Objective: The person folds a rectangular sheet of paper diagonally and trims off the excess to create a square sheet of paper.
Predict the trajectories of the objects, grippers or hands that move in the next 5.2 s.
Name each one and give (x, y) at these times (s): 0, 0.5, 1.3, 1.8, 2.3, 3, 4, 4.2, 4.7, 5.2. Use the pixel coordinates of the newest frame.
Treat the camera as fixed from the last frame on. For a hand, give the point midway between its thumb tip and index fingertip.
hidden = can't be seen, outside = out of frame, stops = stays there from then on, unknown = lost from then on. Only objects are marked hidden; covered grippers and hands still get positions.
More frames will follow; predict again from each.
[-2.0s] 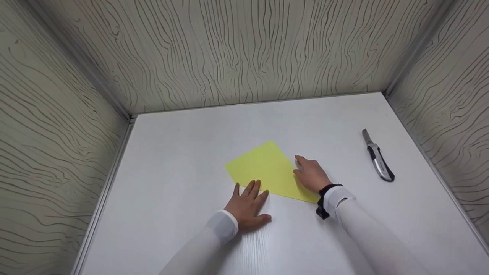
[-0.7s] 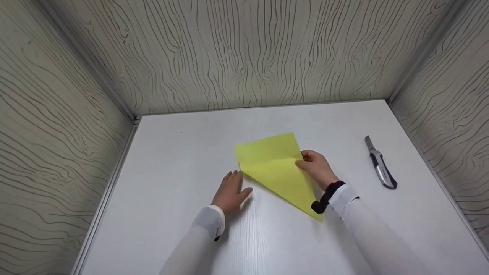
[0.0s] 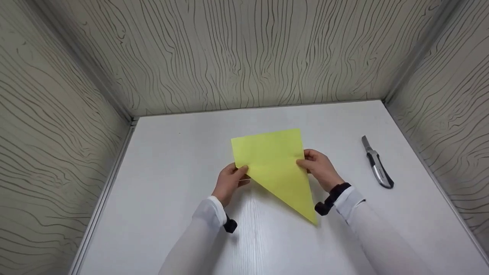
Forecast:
yellow sheet of paper: (277, 167) (279, 167) (282, 165) (286, 170) (286, 172) (290, 179) (288, 181) (288, 181) (284, 182) (280, 178)
right hand: (302, 165) (307, 166) (310, 166) (313, 167) (312, 163) (312, 162) (314, 164) (313, 164) (308, 164) (304, 165)

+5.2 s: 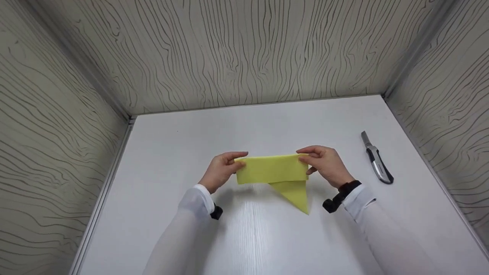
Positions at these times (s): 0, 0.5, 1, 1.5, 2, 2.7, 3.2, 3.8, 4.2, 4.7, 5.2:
left hand: (252, 165) (253, 168) (252, 168) (258, 164) (284, 164) (285, 165) (279, 167) (273, 168) (271, 168) (268, 167) (265, 169)
right hand: (303, 161) (303, 164) (303, 165) (295, 161) (285, 164) (287, 163) (291, 160) (295, 160) (298, 159) (301, 158) (304, 156)

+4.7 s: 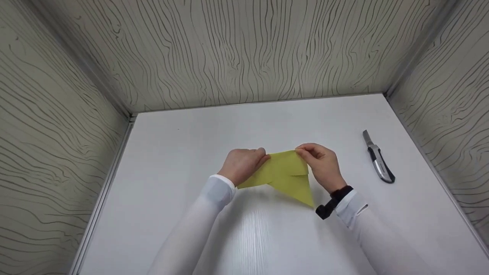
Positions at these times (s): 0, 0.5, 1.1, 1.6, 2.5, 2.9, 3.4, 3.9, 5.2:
yellow sheet of paper: (280, 173) (281, 170) (285, 167) (287, 168) (290, 168) (291, 168) (290, 166) (289, 167) (280, 172)
left hand: (269, 166) (266, 167) (264, 169) (264, 169) (262, 168) (262, 164) (260, 161) (258, 163) (275, 168)
right hand: (303, 157) (305, 155) (311, 154) (314, 154) (319, 153) (321, 153) (321, 152) (320, 153) (293, 161)

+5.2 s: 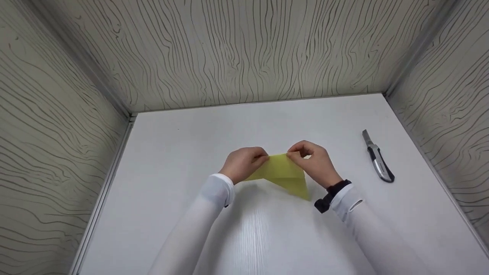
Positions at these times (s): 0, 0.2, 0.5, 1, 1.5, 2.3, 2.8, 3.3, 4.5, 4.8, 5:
yellow sheet of paper: (280, 171) (280, 174) (279, 173) (277, 175) (276, 175) (278, 172) (280, 172) (280, 171) (284, 173) (281, 177) (279, 182)
left hand: (275, 167) (277, 168) (274, 167) (281, 166) (283, 165) (273, 166) (264, 167) (258, 167) (246, 166) (245, 168) (243, 173)
right hand: (293, 160) (288, 164) (292, 162) (296, 160) (294, 160) (300, 158) (305, 156) (308, 156) (314, 157) (310, 161) (306, 165)

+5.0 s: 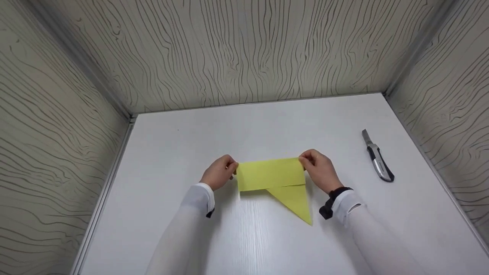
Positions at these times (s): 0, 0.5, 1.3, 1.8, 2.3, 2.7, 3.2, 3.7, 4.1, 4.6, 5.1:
yellow sheet of paper: (279, 182) (278, 190) (275, 191) (276, 191) (275, 192) (272, 186) (269, 177) stops
left hand: (243, 173) (243, 180) (242, 180) (243, 176) (249, 176) (277, 197) (273, 196) stops
right hand: (305, 165) (302, 174) (301, 177) (295, 177) (290, 190) (286, 190) (284, 189) (284, 191) (299, 178) (358, 159) (379, 163)

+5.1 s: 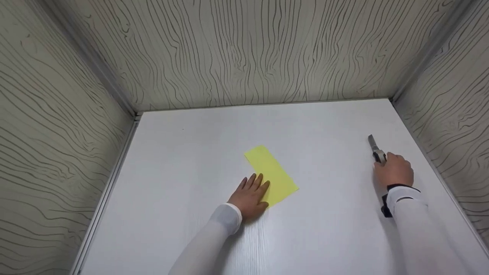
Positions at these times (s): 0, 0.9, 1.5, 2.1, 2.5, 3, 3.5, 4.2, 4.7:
silver and black utility knife: (383, 160) (380, 160) (350, 152) (320, 159) (312, 174) (305, 183) stops
right hand: (385, 169) (386, 172) (359, 160) (331, 167) (316, 180) (311, 190) stops

